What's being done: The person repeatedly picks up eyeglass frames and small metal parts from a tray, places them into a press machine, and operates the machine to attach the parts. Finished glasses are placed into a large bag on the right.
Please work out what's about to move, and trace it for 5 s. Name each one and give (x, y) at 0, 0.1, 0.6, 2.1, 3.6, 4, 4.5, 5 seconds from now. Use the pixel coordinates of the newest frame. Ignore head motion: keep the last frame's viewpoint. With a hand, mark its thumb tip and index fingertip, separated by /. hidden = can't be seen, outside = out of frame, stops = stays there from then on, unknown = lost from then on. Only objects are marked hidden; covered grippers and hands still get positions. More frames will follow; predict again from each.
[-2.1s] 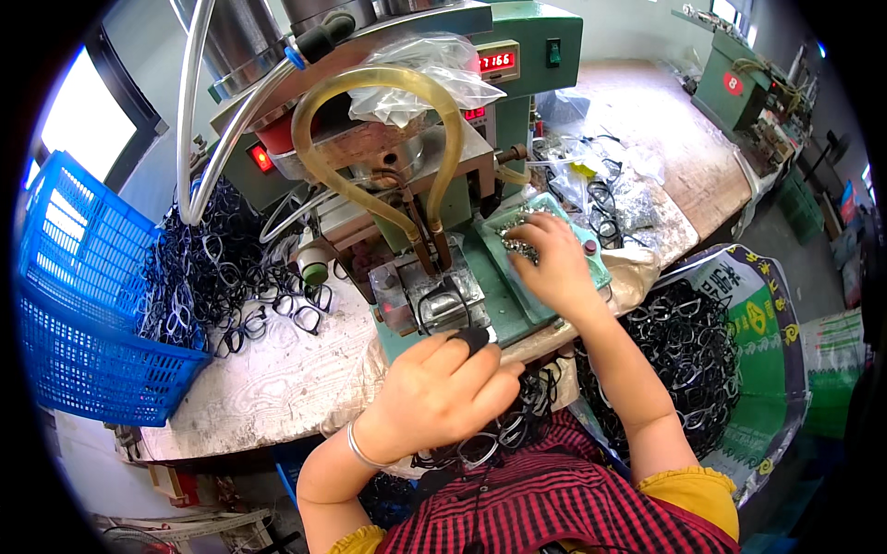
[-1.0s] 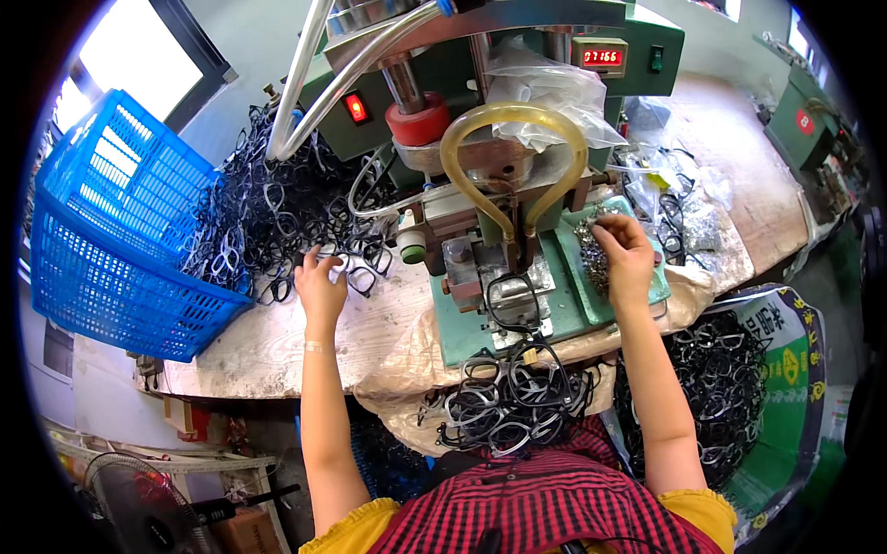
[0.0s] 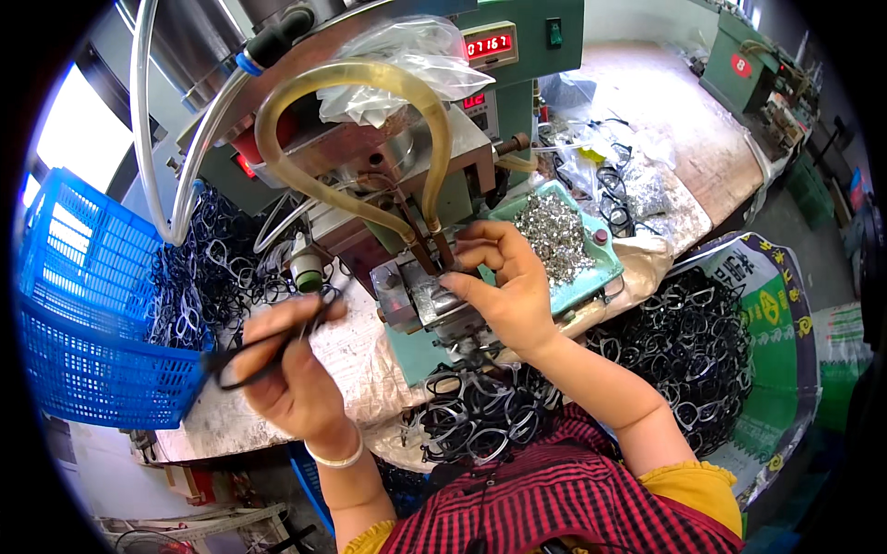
black eyeglass frame: (280, 339) (275, 301) (466, 346) (467, 350) hidden hidden hidden hidden
clear gray eyeglass frame: hidden hidden hidden (319, 333) (469, 353) stops
black eyeglass frame: hidden hidden hidden hidden (248, 333) (265, 341) (294, 348) (282, 335)
left hand: (289, 344)/(283, 324) (272, 318)/(268, 290) (472, 363)/(480, 354) (316, 325)/(315, 328) (295, 360)/(284, 353) (267, 344)/(262, 328) (298, 354)/(298, 346) (270, 337)/(268, 335)
right hand: (450, 277)/(460, 233) (444, 285)/(455, 229) (550, 251)/(552, 238) (490, 269)/(487, 258) (562, 231)/(565, 224) (574, 246)/(572, 236) (484, 262)/(483, 242) (447, 281)/(456, 230)

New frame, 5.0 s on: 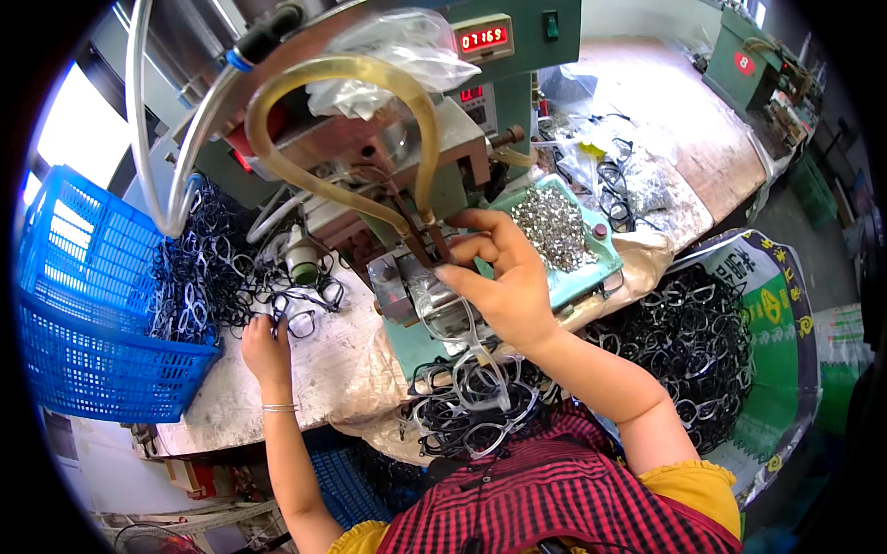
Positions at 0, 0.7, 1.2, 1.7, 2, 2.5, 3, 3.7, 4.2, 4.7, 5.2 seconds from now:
black eyeglass frame: (284, 324) (462, 342) (466, 343) (471, 341) (471, 341) (471, 341) hidden hidden hidden hidden hidden
black eyeglass frame: hidden hidden hidden (262, 355) (274, 337) (314, 340) (461, 392) (471, 345) stops
black eyeglass frame: hidden hidden hidden hidden hidden hidden hidden hidden (311, 315) (296, 337) (296, 384)
left hand: (272, 326)/(270, 324) (442, 306)/(474, 341) (419, 335)/(463, 348) (272, 354)/(264, 345) (289, 338)/(283, 324) (298, 321)/(308, 326) (442, 347)/(465, 359) (409, 380)/(425, 382) (315, 313)/(311, 307) (276, 324)/(283, 340) (272, 382)/(286, 367)
right hand: (448, 272)/(458, 222) (549, 235)/(554, 230) (513, 229)/(512, 223) (524, 217)/(523, 208) (582, 251)/(582, 240) (465, 261)/(468, 227) (486, 272)/(481, 233) (545, 226)/(549, 220) (547, 228)/(550, 219) (543, 237)/(548, 225) (522, 234)/(521, 227)

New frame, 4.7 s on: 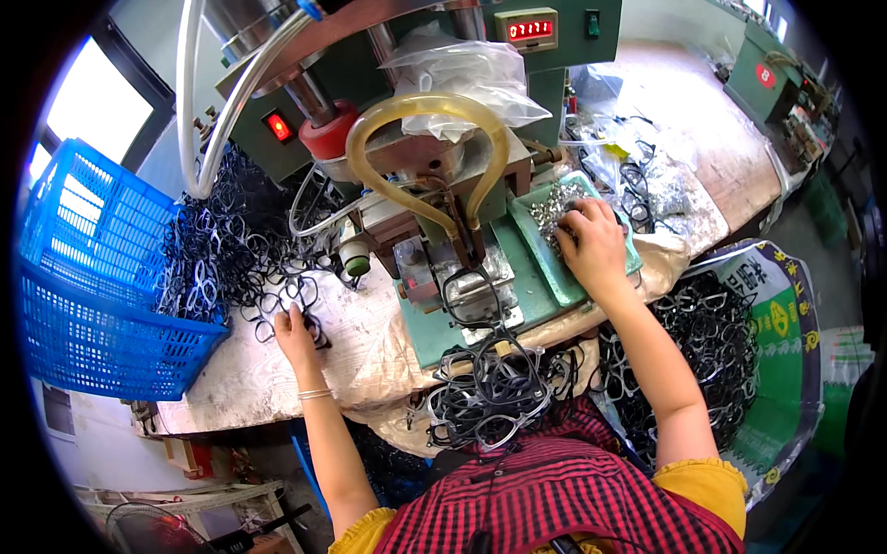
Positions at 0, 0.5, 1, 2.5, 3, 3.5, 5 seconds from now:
black eyeglass frame: (305, 324) (313, 372) (297, 267) hidden hidden (492, 342) hidden
black eyeglass frame: hidden hidden hidden hidden hidden (320, 309) (499, 332)
left hand: (285, 310)/(291, 326) (288, 369)/(303, 354) (290, 283)/(284, 257) (573, 315)/(588, 292) (377, 262)/(370, 244) (293, 304)/(295, 296) (305, 337)/(297, 320)
right hand: (562, 232)/(568, 221) (543, 227)/(542, 221) (466, 264)/(487, 204) (547, 215)/(544, 209) (583, 248)/(586, 239) (483, 257)/(493, 212) (563, 212)/(561, 202)

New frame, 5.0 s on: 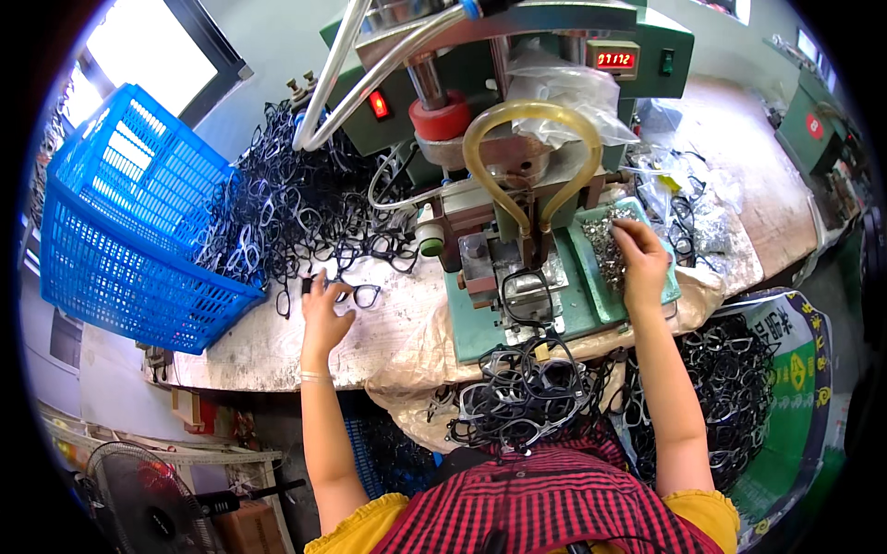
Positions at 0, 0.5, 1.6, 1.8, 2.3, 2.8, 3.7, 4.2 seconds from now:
black eyeglass frame: (346, 292) (332, 307) (535, 331) (532, 334) (549, 339) (549, 339) hidden hidden
black eyeglass frame: hidden hidden (357, 290) (357, 290) (357, 290) (333, 315) (366, 302) (538, 333)
left hand: (348, 311)/(344, 293) (309, 296)/(320, 294) (549, 352)/(552, 339) (545, 354)/(548, 339) (317, 287)/(302, 283) (338, 310)/(335, 313) (353, 304)/(354, 289) (538, 345)/(552, 335)
right hand: (619, 235)/(618, 226) (658, 291)/(660, 281) (623, 262)/(626, 249) (604, 259)/(610, 249) (630, 241)/(631, 234) (675, 292)/(676, 281) (547, 275)/(556, 220) (606, 247)/(611, 242)

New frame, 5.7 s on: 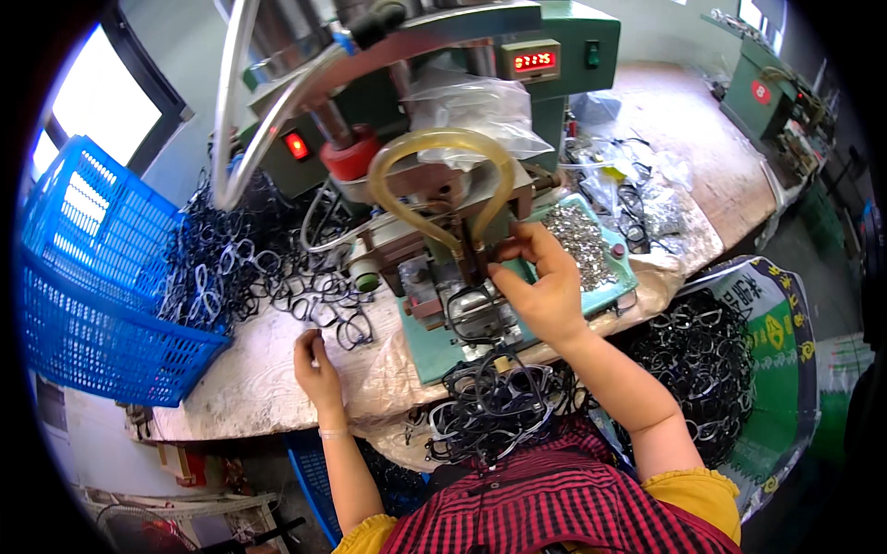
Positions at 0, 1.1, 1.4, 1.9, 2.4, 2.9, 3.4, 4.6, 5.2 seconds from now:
black eyeglass frame: (310, 346) (488, 349) (490, 351) (490, 351) (490, 351) hidden hidden hidden hidden
black eyeglass frame: hidden (355, 330) (355, 330) (339, 337) (322, 344) (343, 342) (484, 347) (487, 354) hidden
black eyeglass frame: hidden hidden hidden hidden hidden hidden (344, 307) (319, 325) (300, 329)
left hand: (317, 342)/(316, 334) (492, 365)/(500, 349) (312, 388)/(307, 379) (330, 342)/(332, 323) (301, 334)/(313, 328) (369, 327)/(367, 308) (496, 357)/(506, 343) (287, 296)/(298, 295) (293, 305)/(314, 290)
right hand: (492, 270)/(501, 229) (534, 239)/(538, 236) (598, 256)/(593, 256) (565, 243)/(566, 232) (493, 272)/(496, 240) (487, 294)/(491, 240) (537, 269)/(542, 259) (588, 284)/(587, 274) (477, 282)/(485, 234)

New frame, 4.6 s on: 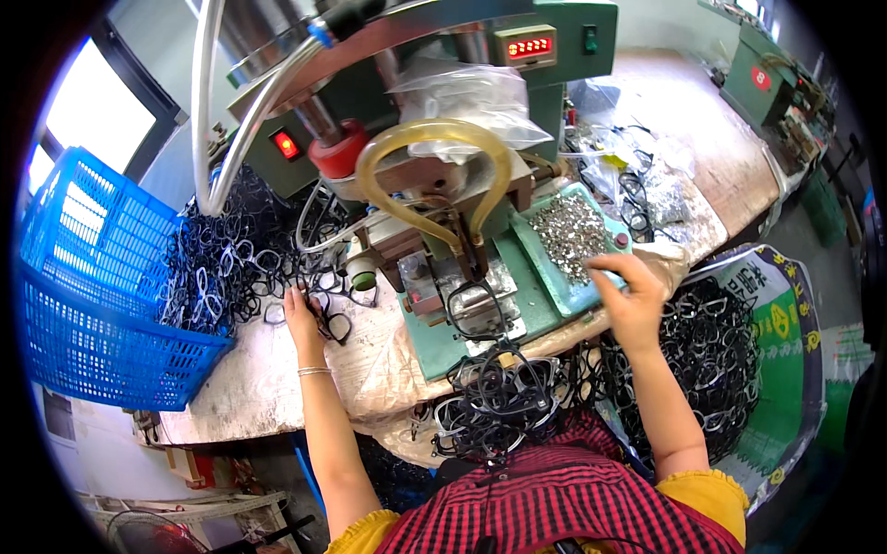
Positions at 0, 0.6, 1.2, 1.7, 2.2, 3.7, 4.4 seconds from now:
black eyeglass frame: (324, 317) (302, 324) (491, 340) (500, 349) hidden hidden hidden
black eyeglass frame: hidden hidden hidden hidden hidden (507, 343) (522, 330)
left hand: (292, 289)/(303, 288) (293, 300)/(315, 284) (500, 314)/(518, 335) (346, 336)/(348, 332) (377, 229)/(375, 226) (502, 356)/(512, 342) (276, 281)/(274, 275)
right hand: (597, 274)/(596, 264) (483, 273)/(491, 224) (562, 245)/(566, 239) (609, 240)/(603, 234) (574, 256)/(578, 248) (565, 258)/(567, 246) (586, 228)/(581, 218)

